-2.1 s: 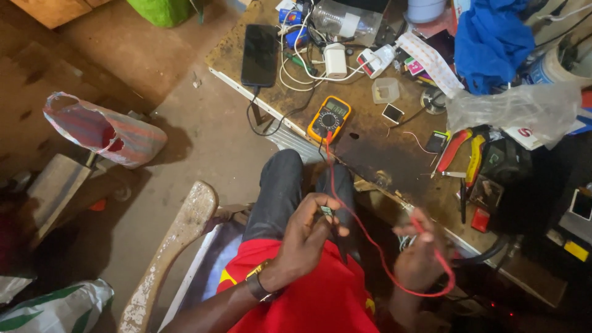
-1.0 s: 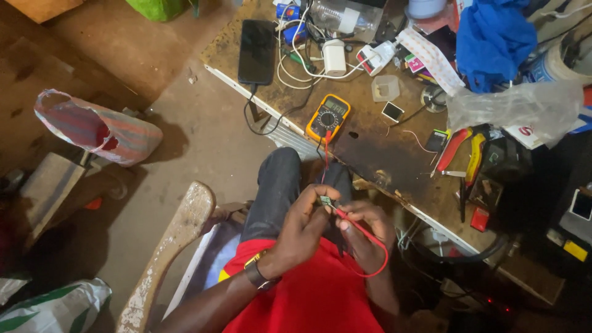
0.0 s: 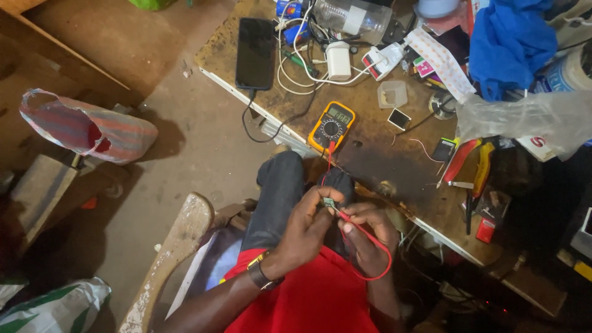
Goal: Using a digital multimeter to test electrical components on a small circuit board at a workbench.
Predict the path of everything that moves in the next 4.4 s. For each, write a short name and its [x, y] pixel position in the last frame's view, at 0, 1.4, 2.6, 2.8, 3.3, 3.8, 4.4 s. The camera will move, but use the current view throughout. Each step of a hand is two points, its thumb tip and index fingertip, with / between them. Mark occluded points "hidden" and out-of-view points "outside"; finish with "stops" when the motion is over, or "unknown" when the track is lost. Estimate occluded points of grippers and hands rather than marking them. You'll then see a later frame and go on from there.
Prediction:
small green circuit board: [328, 202] [328, 204] [333, 208] [331, 209] [334, 213] [336, 220] [338, 225]
red test probe with lead: [349, 219] [378, 231] [375, 232] [371, 232] [375, 242] [358, 244] [361, 246]
black test probe with lead: hidden [342, 227] [344, 229] [343, 231] [350, 240] [347, 245] hidden
left hand: [329, 206]/[342, 199] [334, 207]/[343, 198] [332, 212]/[349, 198] [336, 215]/[348, 200] [337, 218]/[351, 204] [340, 225]/[349, 204] [343, 232]/[352, 211]
right hand: [347, 223]/[352, 222] [339, 241]/[354, 235] [352, 241]/[351, 241] [349, 242]/[347, 241] [378, 262]/[373, 223] [357, 248]/[358, 240] [360, 253]/[360, 245]

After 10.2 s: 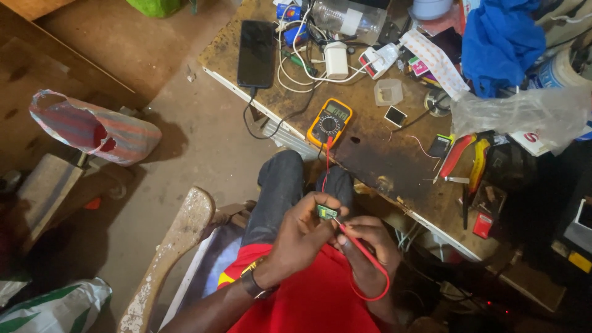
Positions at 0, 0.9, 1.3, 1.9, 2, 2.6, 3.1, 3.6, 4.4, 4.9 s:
small green circuit board: [327, 213] [322, 213] [315, 208] [316, 196] [314, 193] [308, 172] [300, 142] [304, 147] [304, 146] [308, 156]
red test probe with lead: [349, 234] [344, 236] [340, 233] [342, 209] [339, 207] [326, 184] [315, 156] [319, 160] [321, 161] [322, 167]
black test probe with lead: hidden hidden hidden [319, 226] [318, 222] [313, 203] [307, 172] [311, 172] [311, 172] [316, 181]
left hand: [337, 220]/[340, 207] [330, 221]/[335, 208] [322, 215]/[327, 204] [315, 206]/[333, 192] [312, 204]/[331, 194] [312, 181]/[323, 172] [305, 151]/[313, 140] [310, 154]/[319, 142] [310, 153]/[319, 141] [312, 163]/[321, 151]
right hand: [343, 237]/[346, 230] [339, 238]/[339, 230] [333, 238]/[333, 227] [331, 212]/[343, 209] [326, 210]/[339, 205] [319, 190]/[327, 179] [354, 148]/[353, 139] [332, 130]/[335, 119] [348, 122]/[337, 119] [325, 171]/[330, 163]

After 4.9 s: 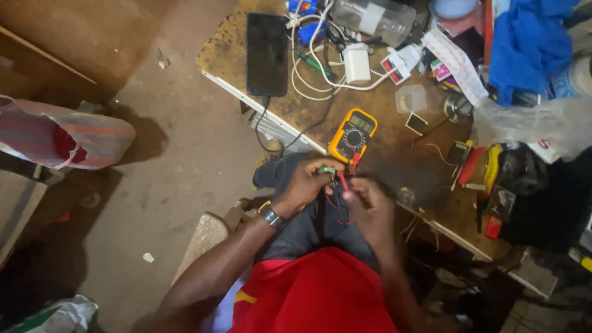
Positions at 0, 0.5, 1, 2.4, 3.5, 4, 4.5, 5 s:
small green circuit board: [327, 170] [330, 173] [330, 173] [333, 183] [353, 207] [366, 221] [370, 227] [366, 226]
red test probe with lead: [344, 182] [349, 192] [349, 193] [351, 201] [386, 228] [389, 239] [387, 241] [389, 245]
black test probe with lead: [337, 197] [343, 202] [344, 203] [345, 214] [371, 243] [377, 249] [379, 250] [381, 255]
left hand: [332, 178]/[340, 164] [338, 181]/[345, 164] [338, 183]/[345, 168] [341, 192]/[347, 178] [362, 216]/[362, 199] [376, 230]/[377, 214] [382, 235]/[381, 220] [376, 235]/[377, 220]
right hand: [349, 188]/[352, 179] [357, 202]/[353, 187] [359, 205]/[352, 190] [359, 210]/[354, 194] [397, 243]/[388, 219] [389, 246]/[386, 229] [389, 249]/[383, 233] [388, 250]/[382, 237]

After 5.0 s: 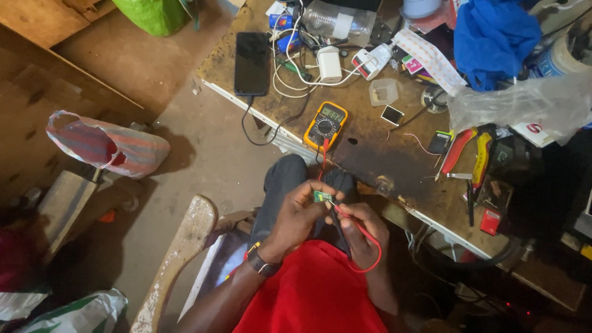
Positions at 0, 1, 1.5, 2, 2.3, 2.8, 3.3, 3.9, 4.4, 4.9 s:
small green circuit board: [323, 197] [319, 196] [319, 193] [317, 192] [322, 201] [336, 215] [331, 209] [329, 203] [327, 205] [324, 206]
red test probe with lead: [345, 216] [350, 219] [361, 214] [352, 218] [359, 206] [356, 201] [363, 199] [350, 214] [343, 221] [339, 221]
black test probe with lead: [338, 225] [336, 224] [346, 207] [339, 208] [350, 195] [352, 186] [356, 204] [362, 226] [359, 233] [355, 233]
left hand: [332, 205]/[334, 192] [328, 203]/[331, 194] [323, 195]/[330, 188] [321, 194]/[327, 185] [327, 206]/[336, 202] [344, 219]/[350, 208] [339, 213]/[346, 201] [332, 207]/[341, 195] [332, 208]/[341, 200] [330, 209]/[336, 202]
right hand: [343, 219]/[341, 209] [350, 230]/[341, 210] [349, 223]/[340, 213] [346, 222]/[333, 213] [349, 216]/[343, 203] [349, 215]/[355, 177] [365, 204]/[364, 200] [356, 225]/[356, 217] [348, 230]/[345, 224] [344, 231]/[340, 224]

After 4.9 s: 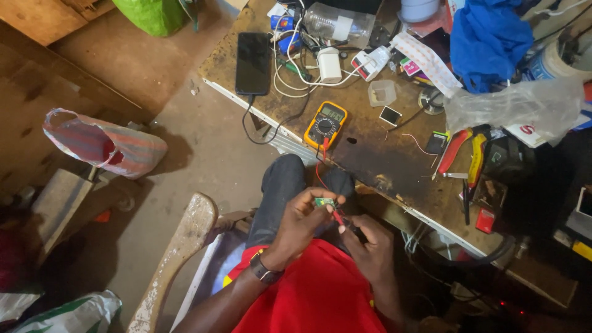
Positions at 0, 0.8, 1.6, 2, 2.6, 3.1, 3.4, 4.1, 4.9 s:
black test probe with lead: [354, 229] [347, 219] [345, 219] [344, 219] stops
right hand: [344, 228]/[340, 221] [348, 225]/[347, 211] [347, 226]/[343, 214] [348, 226]/[344, 214] [344, 226]/[340, 215] stops

